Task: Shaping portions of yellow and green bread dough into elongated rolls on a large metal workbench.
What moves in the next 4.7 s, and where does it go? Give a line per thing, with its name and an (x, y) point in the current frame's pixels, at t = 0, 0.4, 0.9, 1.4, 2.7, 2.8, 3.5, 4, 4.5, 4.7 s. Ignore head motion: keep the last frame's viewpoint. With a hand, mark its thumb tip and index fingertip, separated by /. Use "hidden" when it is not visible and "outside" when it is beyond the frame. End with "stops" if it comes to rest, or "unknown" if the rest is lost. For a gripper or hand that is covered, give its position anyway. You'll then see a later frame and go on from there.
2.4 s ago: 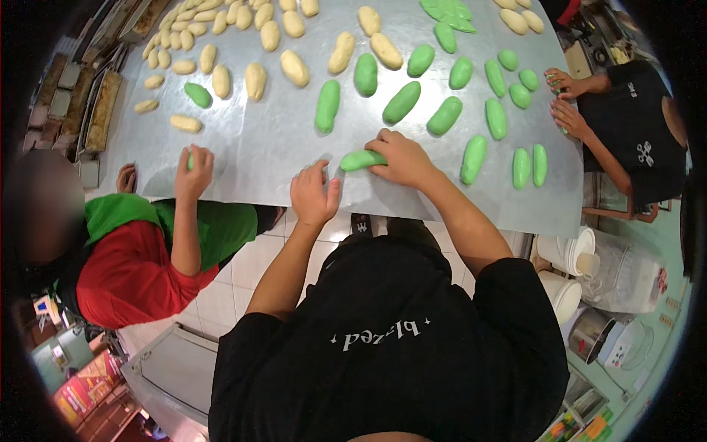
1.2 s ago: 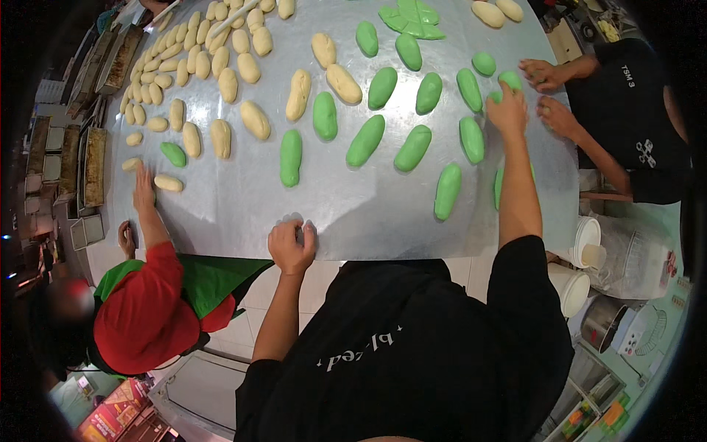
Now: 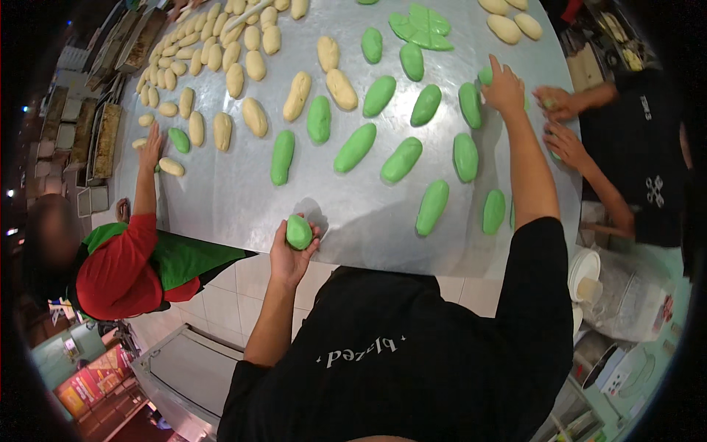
green dough piece: (298, 232) (281, 234) (308, 230) (298, 234) hidden hidden (312, 214) stops
green dough piece: (487, 75) (501, 70) (380, 229) (391, 232) (365, 203) (363, 201) (362, 198) (365, 204) (367, 210) (369, 213)
left hand: (281, 219)/(301, 214) (286, 228)/(278, 215) (332, 230)/(328, 216) (323, 251)/(320, 227) (346, 204)/(336, 187) (347, 186)/(339, 169) (346, 180)/(338, 159) (346, 177)/(337, 169) (344, 192)/(338, 183) (343, 210)/(339, 194)
right hand: (487, 83)/(491, 60) (498, 75)/(496, 53) (368, 233)/(371, 220) (379, 257)/(376, 236) (352, 195)/(358, 187) (351, 173)/(358, 165) (347, 179)/(356, 170) (355, 184)/(362, 182) (344, 183)/(351, 182) (344, 211)/(351, 204)

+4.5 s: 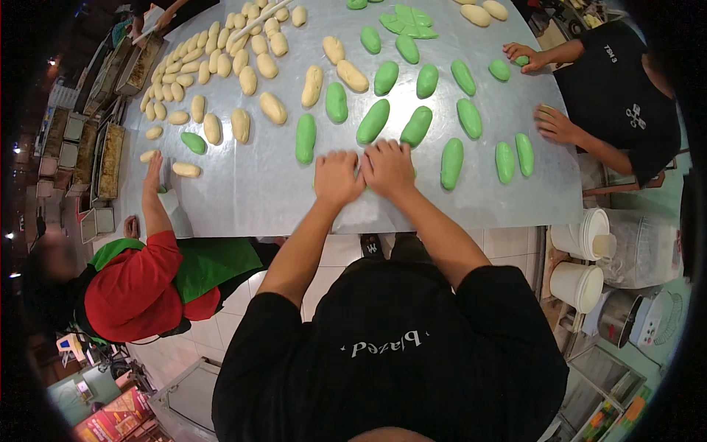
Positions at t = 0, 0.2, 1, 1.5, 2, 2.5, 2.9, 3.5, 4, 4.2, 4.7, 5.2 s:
green dough piece: (342, 185) (340, 187) (336, 199) (338, 205) (341, 205) (337, 194) (349, 180) (341, 185) (375, 145) (434, 23) (463, 47) (466, 43)
green dough piece: (390, 181) (393, 183) (396, 192) (398, 199) (398, 201) (398, 187) (388, 175) (395, 167) (495, 81) (491, 97) stops
left hand: (362, 174)/(355, 166) (365, 189)/(360, 173) (358, 204)/(355, 192) (360, 223)/(354, 202) (366, 218)/(361, 195) (364, 193)/(362, 173) (352, 149)/(348, 143) (333, 199)/(329, 182) (370, 155)/(361, 140) (439, 34)/(424, 17) (462, 65)/(452, 49) (366, 193)/(351, 179)
right hand: (363, 162)/(369, 161) (367, 187)/(373, 179) (373, 197)/(379, 192) (376, 213)/(382, 203) (376, 217)/(377, 198) (368, 194)/(371, 181) (375, 146)/(375, 147) (397, 177)/(383, 159) (487, 112)/(488, 96) (492, 131)/(491, 119) (498, 190)/(496, 178) (408, 64)/(401, 58)

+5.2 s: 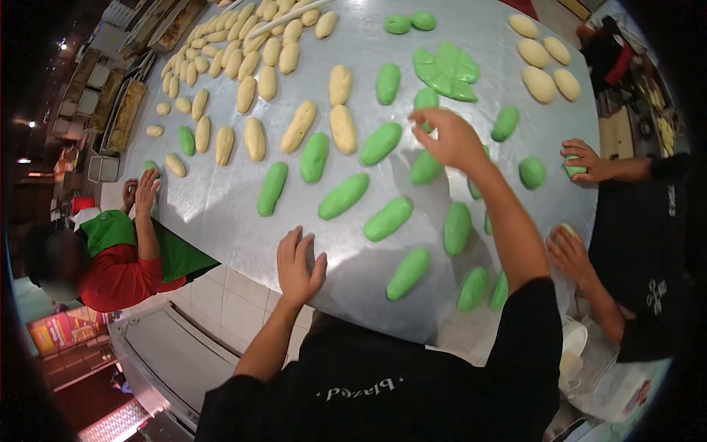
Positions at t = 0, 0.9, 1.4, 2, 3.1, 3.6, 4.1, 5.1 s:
green dough piece: (397, 24) (397, 24) (399, 17) (383, 12) (274, 306) (269, 280) (289, 277) (282, 273)
green dough piece: (423, 20) outside (425, 38) (408, 42) (289, 337) (357, 322) (348, 307) (332, 279)
left hand: (321, 256)/(310, 239) (328, 280)/(314, 258) (328, 278)/(314, 254) (328, 272)/(314, 251) (298, 278)/(320, 278) (296, 260)/(298, 252) (319, 250)/(319, 232) (323, 253)/(316, 227)
right hand: (416, 131)/(413, 119) outside/(433, 1) (412, 29)/(415, 22) (395, 32)/(397, 19) (313, 313)/(301, 277) (377, 294)/(370, 290) (331, 262)/(335, 244) (332, 263)/(340, 247)

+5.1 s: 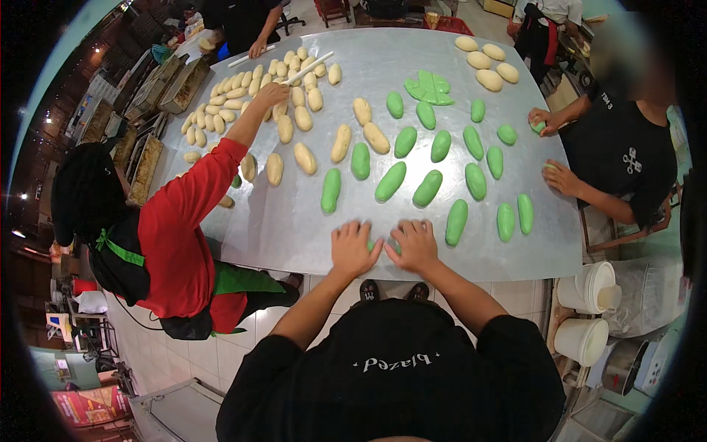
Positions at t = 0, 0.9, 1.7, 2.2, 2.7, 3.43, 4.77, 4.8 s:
green dough piece: (362, 243) (361, 229) (360, 253) (357, 254) (359, 246) (366, 234) hidden hidden
green dough piece: (402, 243) (419, 228) (419, 248) (418, 256) (419, 249) (417, 236) (391, 74) (391, 74)
left hand: (379, 244)/(368, 223) (385, 223)/(372, 198) (385, 254)/(378, 236) (383, 273)/(381, 254) (383, 263)/(380, 243) (360, 244)/(358, 226) (357, 28)/(344, 18) (358, 10)/outside
right hand: (390, 248)/(393, 233) (389, 225)/(393, 213) (392, 253)/(397, 237) (392, 266)/(394, 249) (392, 261)/(395, 246) (419, 246)/(418, 227) (401, 149)/(395, 142) (409, 160)/(402, 152)

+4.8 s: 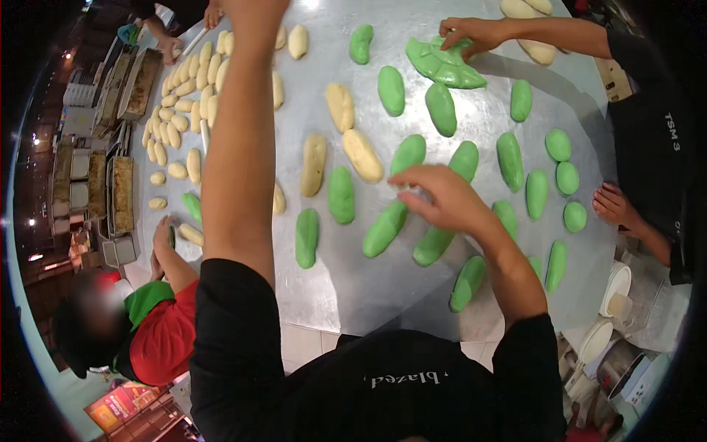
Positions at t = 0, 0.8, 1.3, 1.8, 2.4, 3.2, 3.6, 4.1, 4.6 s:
green dough piece: hidden (340, 41) outside (335, 42) stops
green dough piece: (567, 178) (567, 178) (567, 178) (554, 166) (565, 203) (388, 321) (327, 307) (338, 308) (338, 298)
green dough piece: (574, 217) (574, 217) (574, 217) (574, 221) (574, 226) (407, 352) (413, 326) (398, 318) (396, 309)
left hand: outside (337, 44)/(326, 48) (317, 7)/outside (331, 96)/(322, 65) (344, 295)/(347, 273) (386, 294)/(404, 294) (345, 303)/(342, 298) (360, 312)/(353, 296) (368, 303)/(363, 284)
right hand: (404, 198)/(394, 182) (456, 285)/(453, 272) (454, 277)/(450, 263) (545, 162)/(559, 153) (578, 200)/(574, 196) (417, 319)/(386, 299) (407, 314)/(413, 298) (396, 319)/(399, 302) (390, 307)/(389, 289)

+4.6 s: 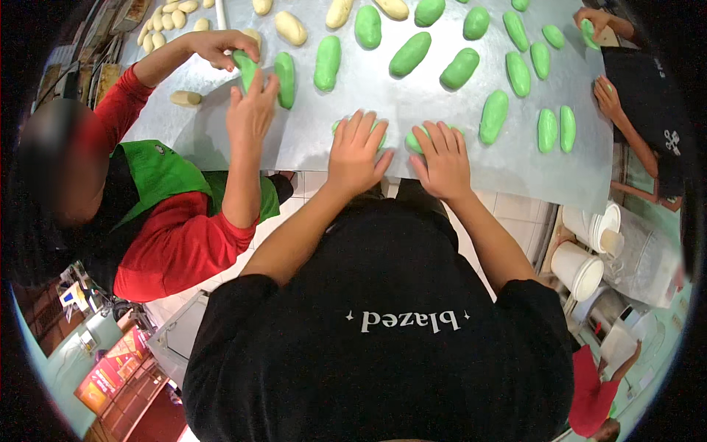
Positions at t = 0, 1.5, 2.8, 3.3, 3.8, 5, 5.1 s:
green dough piece: (360, 134) (389, 128) (366, 149) (370, 141) (372, 138) (392, 127) (390, 122)
green dough piece: (429, 139) (439, 120) (444, 156) (443, 147) (441, 143) (435, 120) (441, 121)
left hand: (390, 150)/(387, 124) (406, 129)/(400, 120) (394, 168)/(393, 141) (398, 168)/(395, 141) (402, 171)/(395, 139) (406, 118)/(401, 100) (402, 125)/(399, 102)
right hand: (414, 157)/(415, 130) (420, 113)/(428, 116) (409, 167)/(419, 142) (407, 165)/(412, 140) (412, 160)/(423, 131) (428, 94)/(431, 94) (435, 117)/(445, 99)

